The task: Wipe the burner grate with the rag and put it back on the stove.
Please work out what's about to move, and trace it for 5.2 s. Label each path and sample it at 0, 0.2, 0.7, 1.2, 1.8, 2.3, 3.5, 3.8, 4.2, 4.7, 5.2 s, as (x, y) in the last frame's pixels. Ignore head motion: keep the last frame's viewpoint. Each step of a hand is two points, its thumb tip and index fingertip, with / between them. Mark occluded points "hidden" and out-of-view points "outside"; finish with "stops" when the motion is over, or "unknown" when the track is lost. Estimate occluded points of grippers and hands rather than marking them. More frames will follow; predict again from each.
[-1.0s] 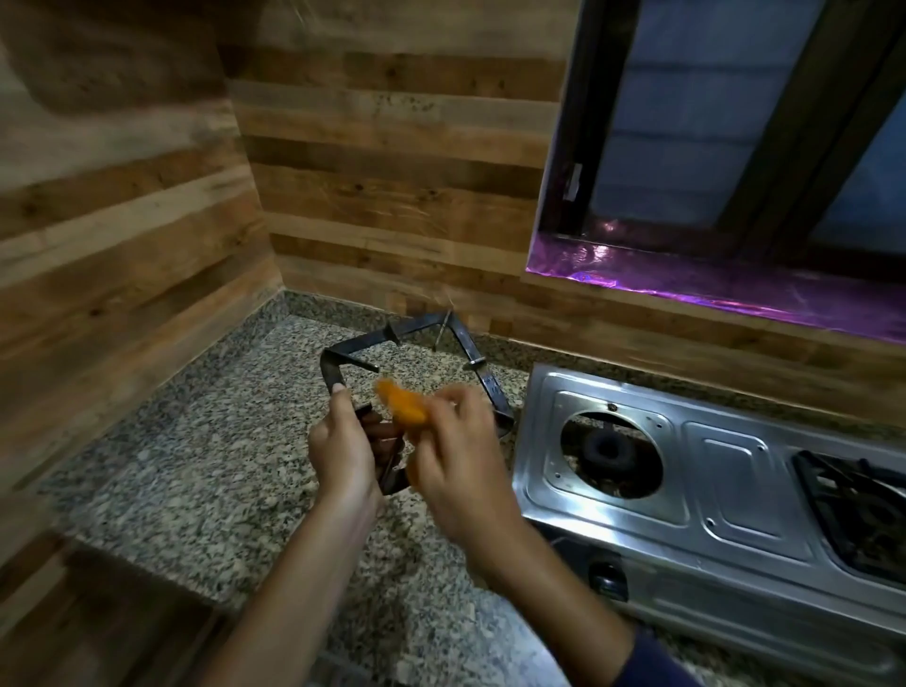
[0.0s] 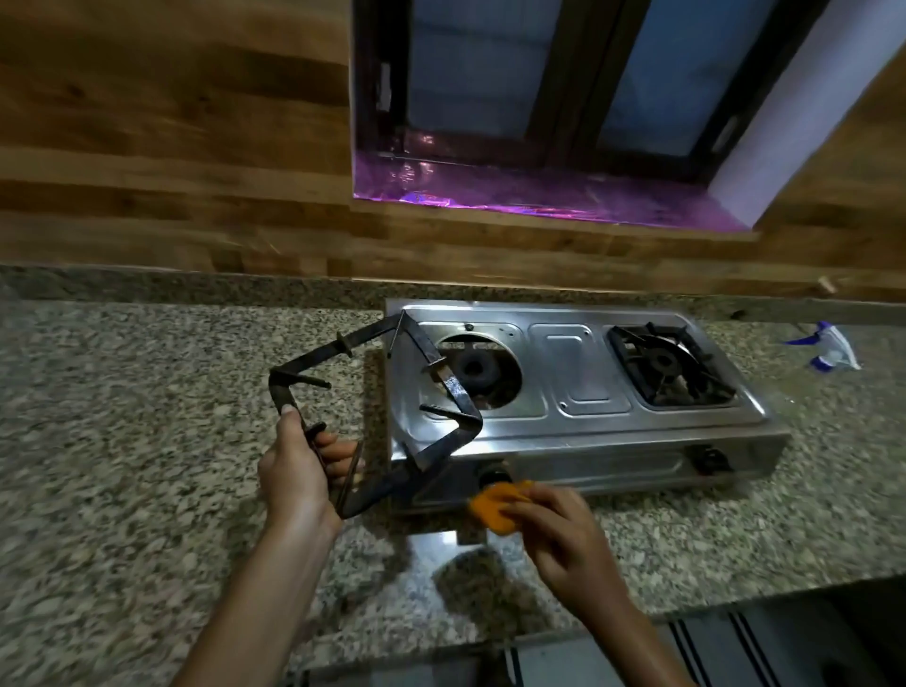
black metal burner grate: (377, 408) (430, 398) (549, 393) (521, 368) (489, 379) (477, 373) (475, 373) (475, 372) (475, 372) (478, 370) (489, 368)
orange rag: (500, 506) (563, 538) (594, 540) stops
left hand: (291, 404)/(324, 436) (355, 387)/(386, 418) (500, 379)/(529, 404) (454, 348)/(434, 324) (460, 395)/(456, 383) (455, 386)/(452, 375) (454, 389)/(451, 377) (454, 389)/(451, 377) (456, 387)/(454, 376) (457, 388)/(451, 371) (484, 407)/(466, 390)
right hand: (530, 530)/(505, 503) (600, 554)/(567, 536) (608, 406)/(603, 395) (575, 359)/(582, 348) (524, 339)/(520, 333) (511, 337)/(505, 332) (528, 326)/(505, 330) (527, 325)/(506, 329) (528, 327)/(504, 331) (525, 333)/(505, 328) (544, 377)/(524, 370)

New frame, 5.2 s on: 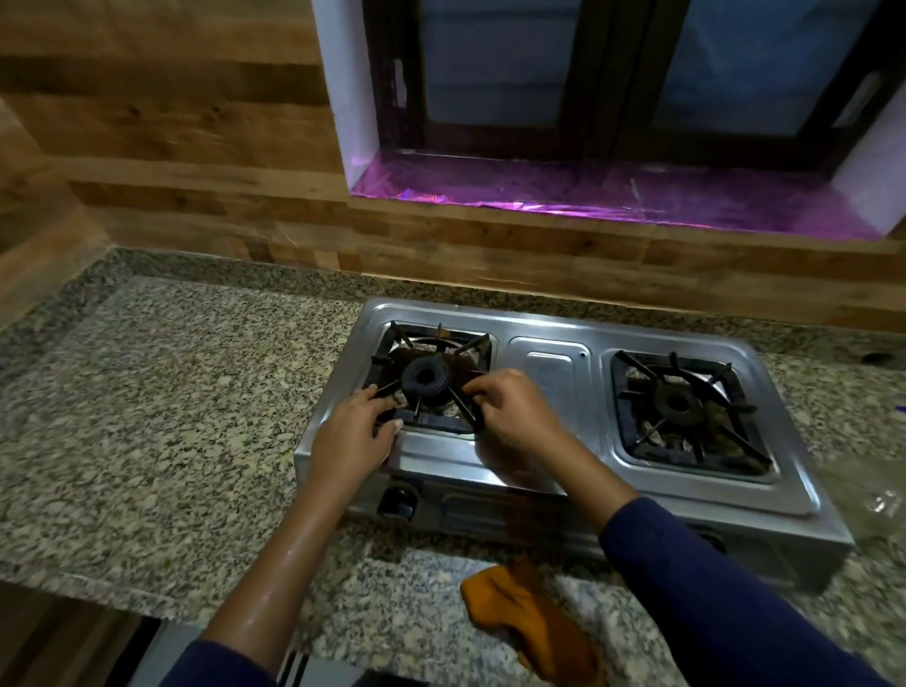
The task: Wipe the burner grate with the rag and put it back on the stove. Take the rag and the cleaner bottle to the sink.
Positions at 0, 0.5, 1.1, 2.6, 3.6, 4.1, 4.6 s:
orange rag: (528, 619) (508, 589) (604, 642) (858, 579) outside outside outside
clear spray bottle with white and blue nozzle: (866, 496) (866, 496) (866, 496) (879, 466) hidden hidden hidden
left hand: (398, 418)/(391, 398) (469, 595)/(467, 586) (594, 651)/(599, 644) outside outside outside outside
right hand: (483, 397)/(466, 386) (517, 616)/(530, 581) outside/(639, 680) outside unknown

